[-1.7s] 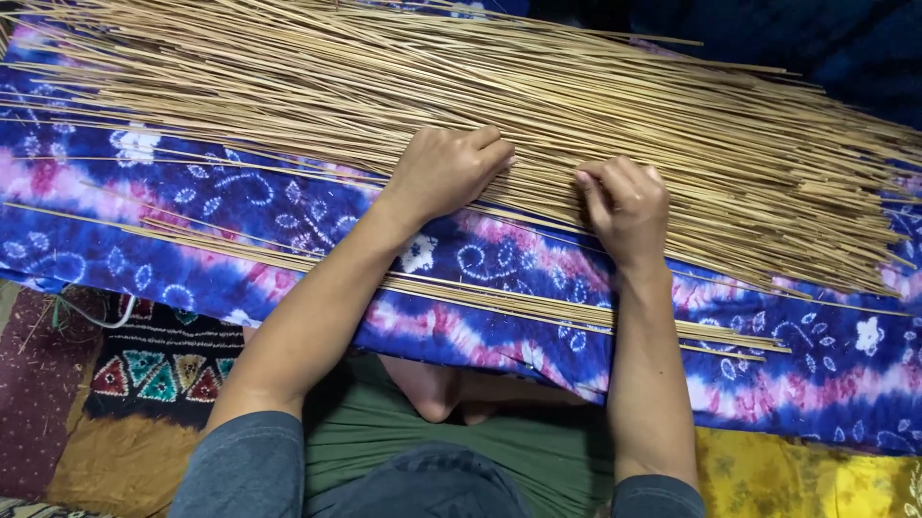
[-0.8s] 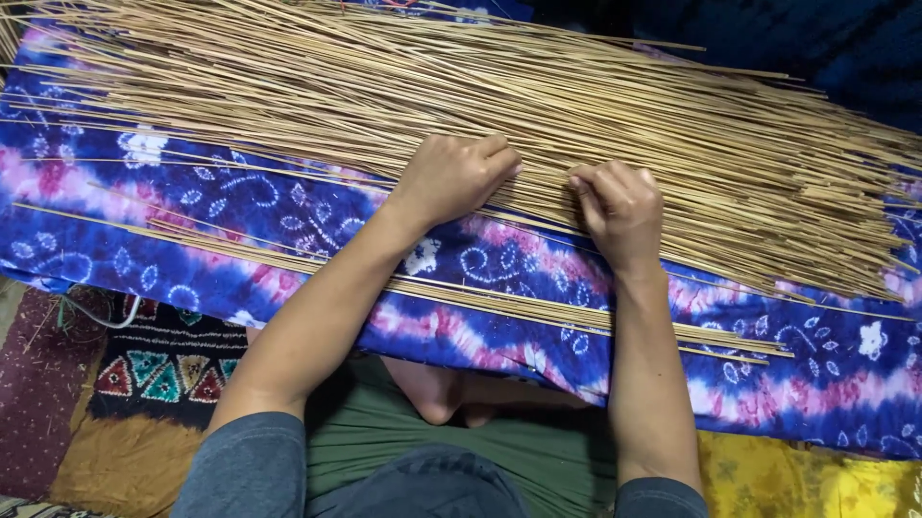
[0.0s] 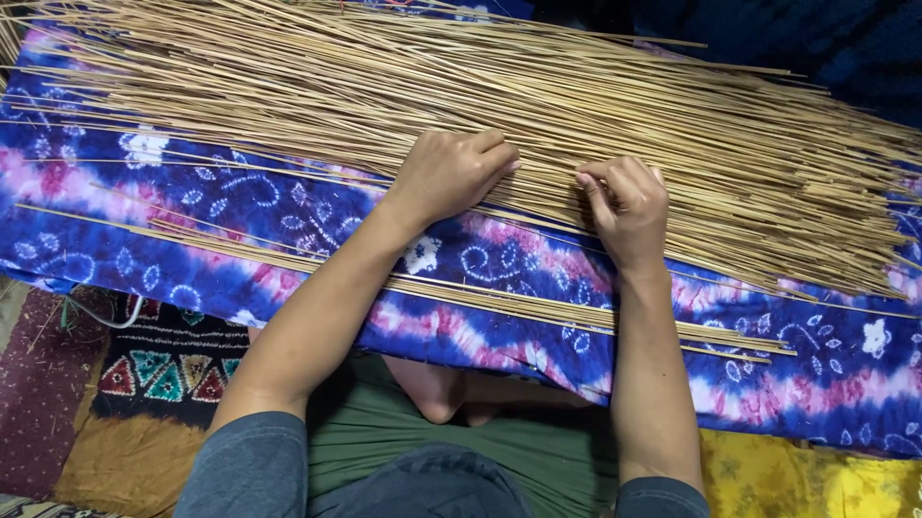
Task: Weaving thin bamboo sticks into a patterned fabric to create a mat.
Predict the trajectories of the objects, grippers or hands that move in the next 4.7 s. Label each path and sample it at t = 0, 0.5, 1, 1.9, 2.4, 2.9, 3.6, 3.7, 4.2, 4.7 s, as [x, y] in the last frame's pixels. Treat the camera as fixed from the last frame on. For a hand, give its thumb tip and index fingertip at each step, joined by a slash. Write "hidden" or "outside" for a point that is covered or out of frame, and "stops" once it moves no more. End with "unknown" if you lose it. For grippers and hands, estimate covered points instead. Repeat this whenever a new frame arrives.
right hand: [582, 175]/[581, 177] [592, 174]/[594, 177] [593, 174]/[594, 177] [587, 174]/[585, 175] [597, 172]/[593, 173] [590, 173]/[589, 173] [571, 181]/[568, 182] stops

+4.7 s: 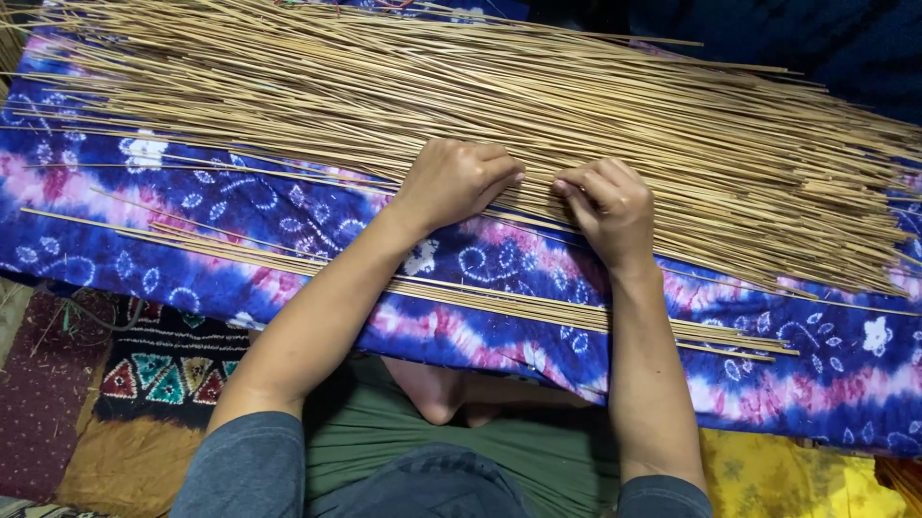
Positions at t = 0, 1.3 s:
left hand: [514, 173]/[506, 177] [497, 150]/[491, 151]
right hand: [561, 182]/[557, 180] [594, 171]/[594, 172]

